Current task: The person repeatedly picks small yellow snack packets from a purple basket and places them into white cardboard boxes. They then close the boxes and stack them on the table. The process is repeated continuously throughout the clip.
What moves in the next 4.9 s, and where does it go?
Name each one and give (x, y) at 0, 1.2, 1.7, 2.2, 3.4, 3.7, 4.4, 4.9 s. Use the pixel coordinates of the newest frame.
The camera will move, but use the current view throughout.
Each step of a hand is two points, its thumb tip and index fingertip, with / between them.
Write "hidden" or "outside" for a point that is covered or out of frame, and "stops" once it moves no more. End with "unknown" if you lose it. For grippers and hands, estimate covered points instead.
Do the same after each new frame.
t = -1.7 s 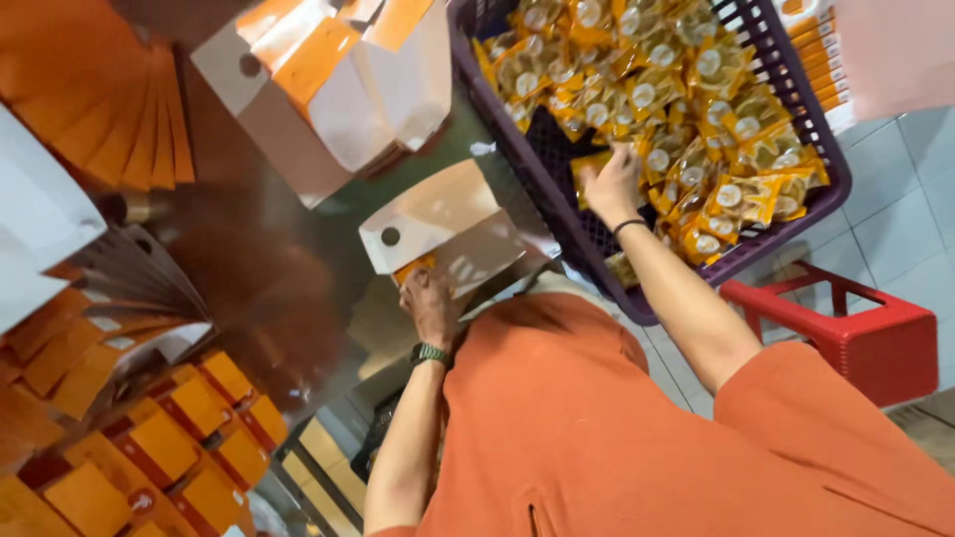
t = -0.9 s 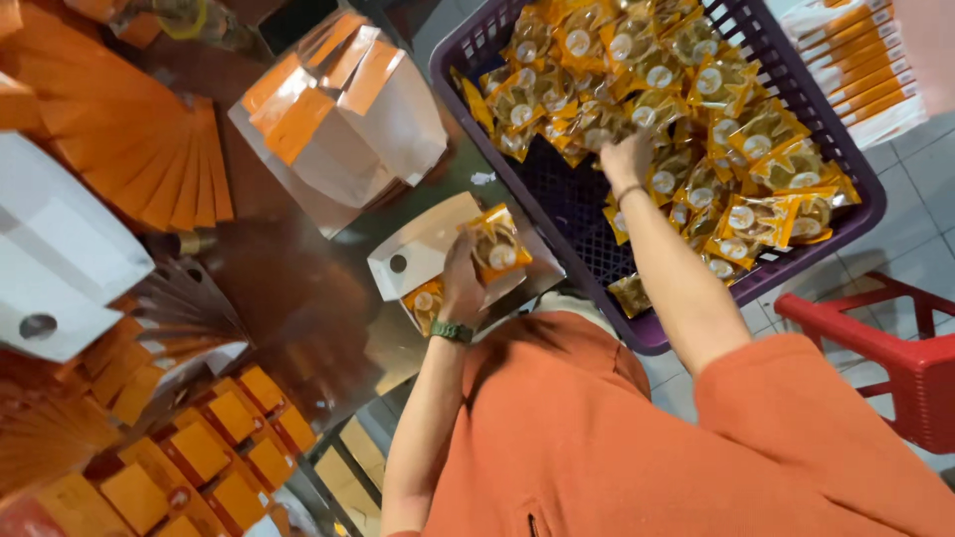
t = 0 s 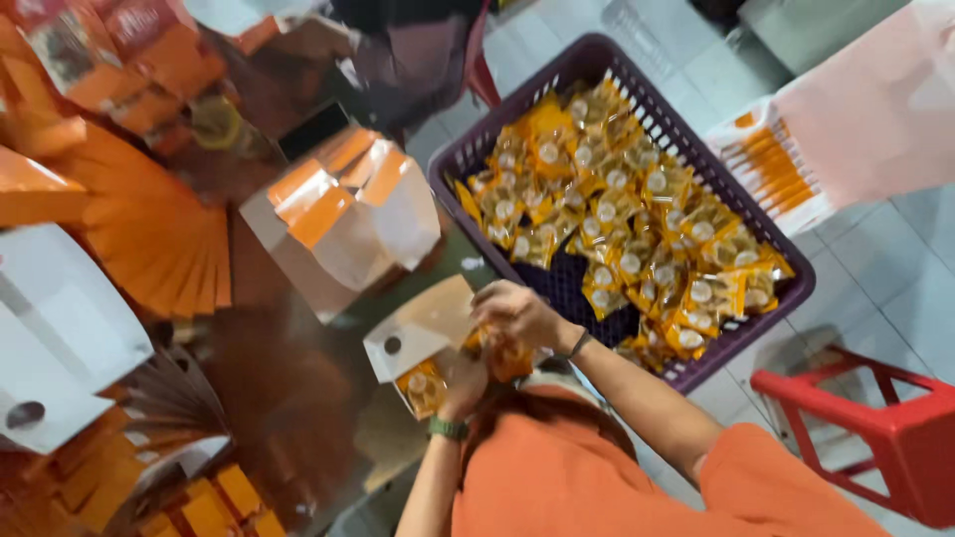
stack of yellow snack packets: (495, 352) (442, 352) (445, 363) (445, 374) stops
yellow snack packet: (506, 352) (447, 347) (437, 365) (435, 376) hidden hidden hidden hidden
stack of yellow snack packets: hidden hidden hidden hidden hidden (614, 212) (611, 207) (586, 244)
left hand: (490, 340)/(474, 343) (414, 352)/(429, 353) (416, 368)/(401, 363) (428, 391)/(399, 369) (426, 374)/(395, 367) (419, 398)/(386, 393) (412, 374)/(398, 363) (461, 333)/(457, 312)
right hand: (488, 311)/(480, 315) (475, 334)/(475, 323) (430, 376)/(430, 341) (434, 370)/(449, 360) (640, 272)/(631, 257) (614, 217)/(625, 212) (625, 210)/(629, 214) (599, 247)/(609, 238)

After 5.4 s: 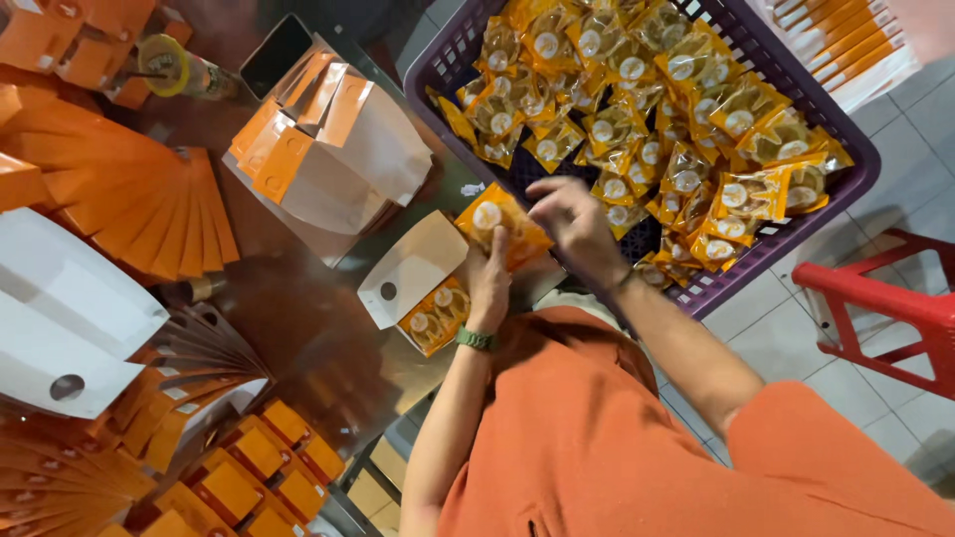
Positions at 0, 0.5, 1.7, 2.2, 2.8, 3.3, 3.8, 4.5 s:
Pie Susu cardboard box: (425, 280) (425, 280) (425, 280) (425, 280) (435, 293) (448, 293) (448, 302) (425, 332)
stack of yellow snack packets: (500, 225) (461, 290) (469, 281) (460, 282) (478, 285) (478, 285) hidden hidden
left hand: (506, 228)/(503, 228) (437, 294)/(457, 287) (446, 315)/(405, 300) (455, 321)/(418, 300) (381, 343)/(360, 347) (380, 329)/(392, 315) (452, 343)/(418, 305) (430, 357)/(395, 349)
right hand: (547, 202)/(544, 209) (679, 78)/(709, 73) (437, 305)/(465, 287) (448, 323)/(425, 300) (471, 275)/(468, 262) (463, 246)/(468, 254) (482, 318)/(436, 299) (345, 258)/(359, 234)

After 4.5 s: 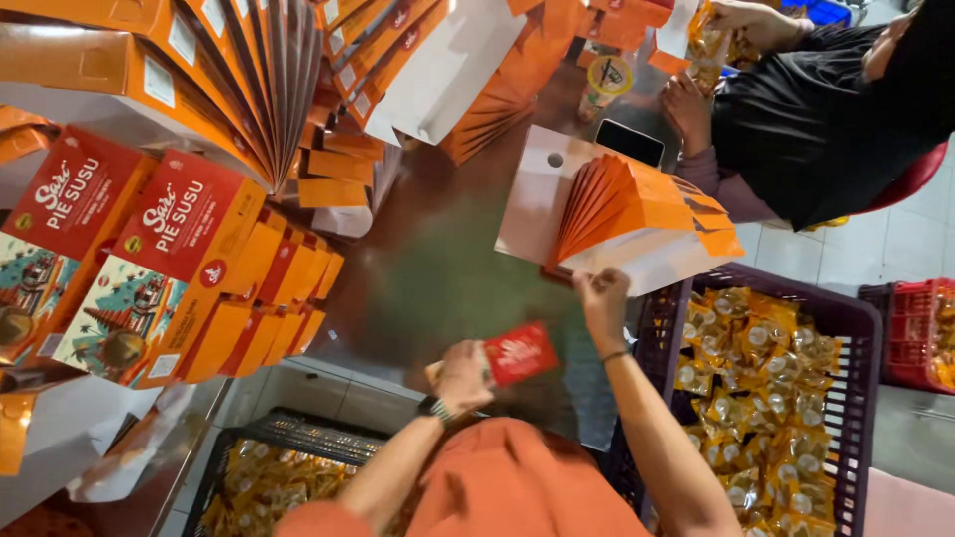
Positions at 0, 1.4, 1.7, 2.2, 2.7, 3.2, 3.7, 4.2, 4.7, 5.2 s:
Pie Susu cardboard box: (495, 361) (416, 304) stops
Pie Susu cardboard box: (657, 248) (576, 358) (583, 352) (583, 356) (581, 357) (573, 352) stops
stack of yellow snack packets: hidden hidden hidden hidden hidden hidden (742, 463) (692, 391) (684, 351) (587, 358)
left hand: (495, 383)/(483, 348) (505, 364)/(499, 332) (500, 364)/(500, 342) (538, 373)/(538, 352) (528, 367)/(528, 350) (531, 363)/(533, 346) (523, 358)/(524, 341) (668, 377)/(677, 371) (613, 323)/(650, 326) (585, 357)/(577, 353)
right hand: (577, 276)/(602, 278) (588, 389)/(585, 387) (728, 461)/(763, 473) (719, 483)/(745, 478) (749, 493)/(750, 483) outside/(699, 493) (732, 491)/(738, 480) (693, 395)/(693, 387) (744, 375)/(720, 366) (715, 449)/(724, 437)

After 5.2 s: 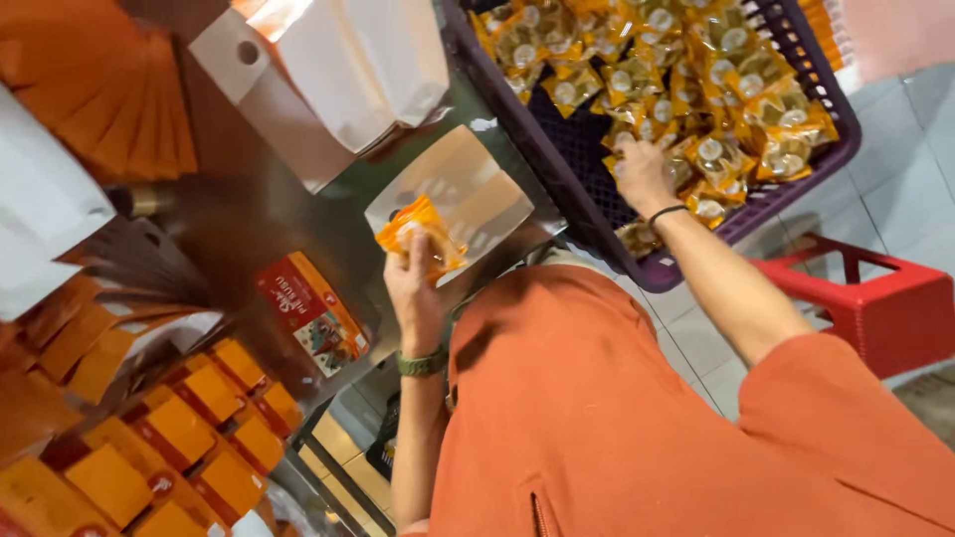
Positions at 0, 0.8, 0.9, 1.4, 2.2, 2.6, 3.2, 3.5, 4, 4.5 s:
Pie Susu cardboard box: (451, 201) (451, 201) (451, 201) (436, 205) (445, 201) (443, 198) (445, 199) (441, 206) (419, 197) (419, 197)
stack of yellow snack packets: (421, 239) (449, 221) (448, 222) (445, 234) (426, 250) (428, 249) (430, 248) (415, 251) stops
yellow snack packet: (627, 152) (541, 152) (510, 183) (446, 229) (429, 246) (428, 247) (428, 248) (420, 251) stops
yellow snack packet: hidden hidden hidden hidden hidden hidden hidden (671, 189) (478, 187) (419, 210)
left hand: (417, 242)/(416, 238) (420, 243)/(435, 229) (419, 244)/(428, 221) (400, 263)/(372, 260) (417, 273)/(391, 260) (457, 246)/(427, 219) (435, 254)/(410, 245) (419, 265)/(396, 257) (486, 196)/(485, 189) (453, 227)/(421, 212)
right hand: (610, 159)/(608, 141) (560, 149)/(548, 134) (512, 188)/(509, 161) (417, 233)/(440, 221) (448, 268)/(438, 231) (628, 208)/(623, 175) (669, 211)/(656, 206) (670, 201)/(680, 195) (523, 153)/(511, 147) (627, 174)/(626, 140)

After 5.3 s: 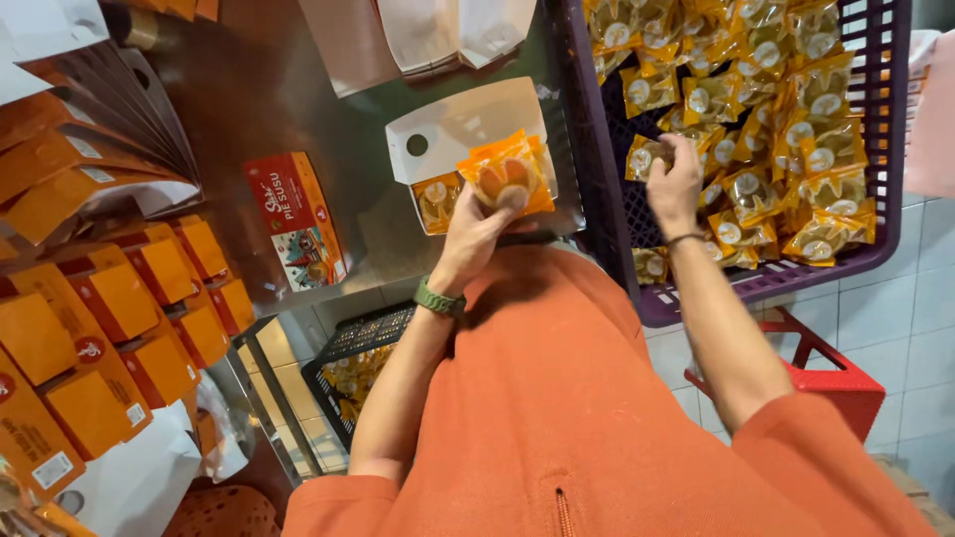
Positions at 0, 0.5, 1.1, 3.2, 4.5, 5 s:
yellow snack packet: (507, 176) (468, 190) (493, 188) (477, 192) stops
yellow snack packet: (503, 173) (466, 188) (490, 186) hidden hidden hidden
yellow snack packet: (649, 158) (661, 147) (495, 183) (477, 190) stops
stack of yellow snack packets: hidden hidden hidden (662, 173) (462, 158) (465, 181)
left hand: (526, 208)/(507, 178) (451, 187)/(452, 168) (465, 181)/(460, 159) (590, 231)/(602, 195) (444, 185)/(456, 171) (431, 179)/(444, 181)
right hand: (654, 161)/(651, 136) (668, 135)/(665, 144) (477, 191)/(509, 155) (671, 179)/(681, 159) (499, 169)/(502, 164) (502, 189)/(505, 165)

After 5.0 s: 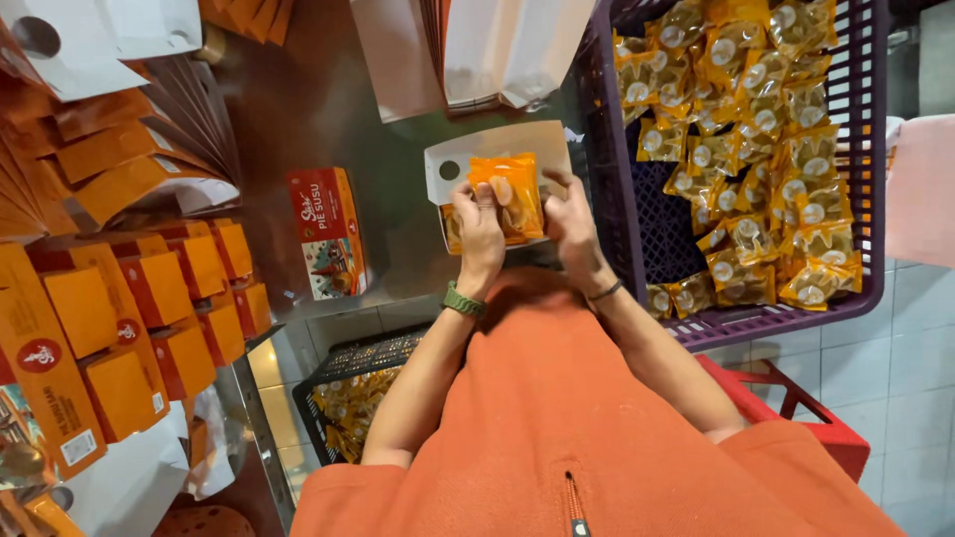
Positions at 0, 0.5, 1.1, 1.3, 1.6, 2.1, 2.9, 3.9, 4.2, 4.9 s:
Pie Susu cardboard box: (498, 182) (498, 182) (498, 188) (494, 192) (494, 216) (485, 229) (418, 234) (374, 219) (377, 222) (380, 214)
Pie Susu cardboard box: hidden hidden hidden hidden hidden hidden hidden (496, 33) (491, 56) (499, 198)
Pie Susu cardboard box: hidden hidden hidden hidden hidden hidden hidden outside (487, 23) (524, 81)
stack of yellow snack packets: (507, 197) (541, 213) (541, 211) (541, 211) hidden hidden hidden hidden hidden hidden
left hand: (477, 192)/(486, 196) (499, 233)/(490, 193) (464, 222)/(424, 197) (400, 194)/(431, 195) (428, 199)/(440, 204) (477, 250)/(466, 216) (440, 258)/(390, 246) (408, 265)/(350, 239) (407, 266)/(355, 241) (409, 253)/(359, 238)
right hand: (542, 205)/(544, 185) (543, 215)/(556, 210) (561, 191)/(572, 185) (587, 165)/(551, 197) (557, 184)/(548, 198) (515, 263)/(503, 213) (481, 248)/(458, 199) (477, 92)/(484, 96) (474, 127)/(474, 135) (473, 272)/(464, 269)

